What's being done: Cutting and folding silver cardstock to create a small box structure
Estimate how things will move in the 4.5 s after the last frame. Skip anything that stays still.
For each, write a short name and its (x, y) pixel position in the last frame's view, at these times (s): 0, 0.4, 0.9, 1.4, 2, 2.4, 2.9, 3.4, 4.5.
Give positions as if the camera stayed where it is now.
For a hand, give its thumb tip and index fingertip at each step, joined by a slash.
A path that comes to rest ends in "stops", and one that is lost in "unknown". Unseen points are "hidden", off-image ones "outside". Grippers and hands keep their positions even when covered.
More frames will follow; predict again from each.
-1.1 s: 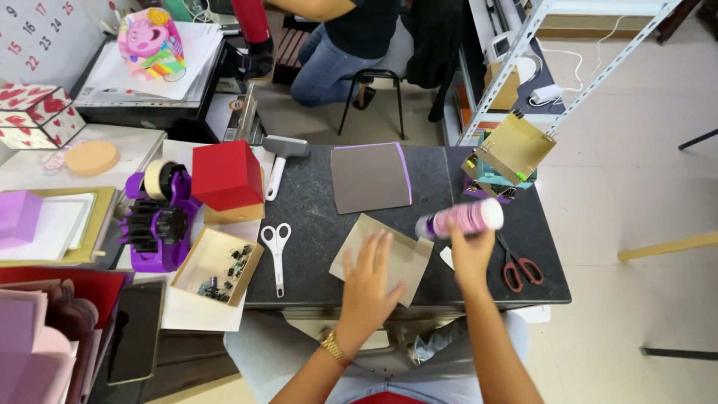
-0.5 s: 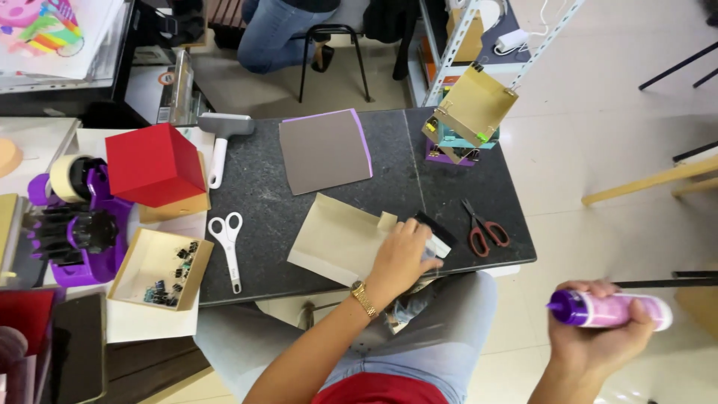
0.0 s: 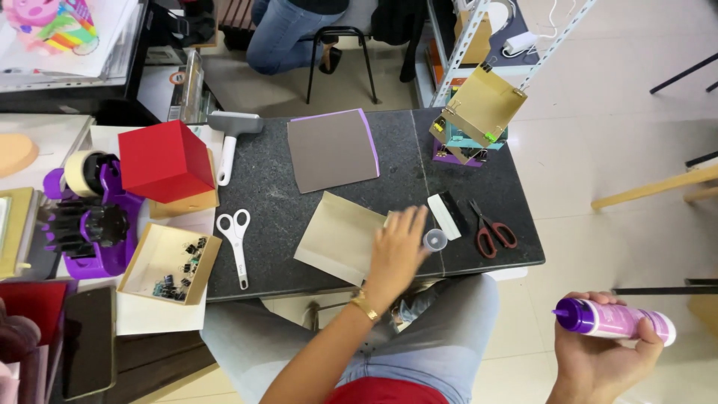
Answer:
pink and purple glue bottle: (616, 322) (618, 324) (603, 316) (533, 350) (490, 283) (490, 301) (479, 322) (481, 314) (476, 323)
folded silver cardstock with tabs: (346, 239) (348, 238) (369, 256) (367, 309) (369, 333) (379, 328) (392, 315) (390, 316) (386, 313)
left hand: (414, 243)/(423, 204) (322, 216)/(303, 186) (336, 236)/(341, 221) (362, 305)/(373, 311) (350, 292)/(361, 293) (363, 318)/(367, 323) (348, 319)/(359, 333) (345, 321)/(359, 334) (340, 316)/(354, 328)
right hand: (641, 317)/(621, 303) (632, 321)/(626, 312) (615, 341)/(601, 289) (497, 371)/(536, 316) (491, 285)/(495, 267) (483, 303)/(494, 289) (456, 329)/(491, 304) (458, 321)/(498, 291) (452, 331)/(490, 297)

